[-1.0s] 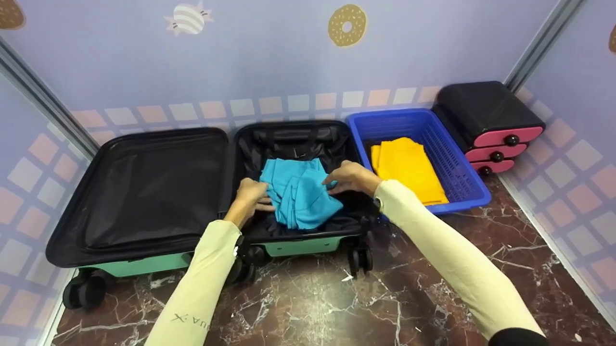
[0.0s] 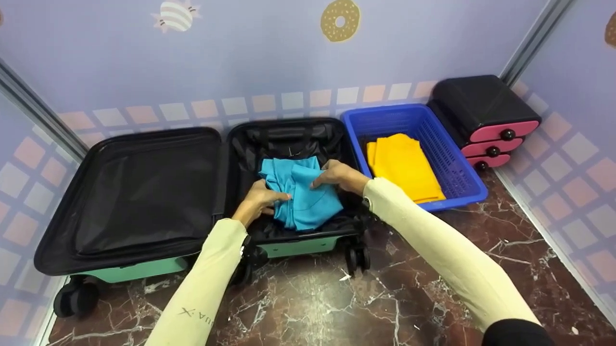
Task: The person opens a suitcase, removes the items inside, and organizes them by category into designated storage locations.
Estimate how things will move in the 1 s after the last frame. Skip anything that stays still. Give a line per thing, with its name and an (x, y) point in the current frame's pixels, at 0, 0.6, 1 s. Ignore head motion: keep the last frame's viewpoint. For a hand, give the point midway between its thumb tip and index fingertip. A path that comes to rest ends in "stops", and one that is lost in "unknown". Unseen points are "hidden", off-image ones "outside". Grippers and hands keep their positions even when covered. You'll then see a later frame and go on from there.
right hand: (315, 180) (319, 167) (322, 165)

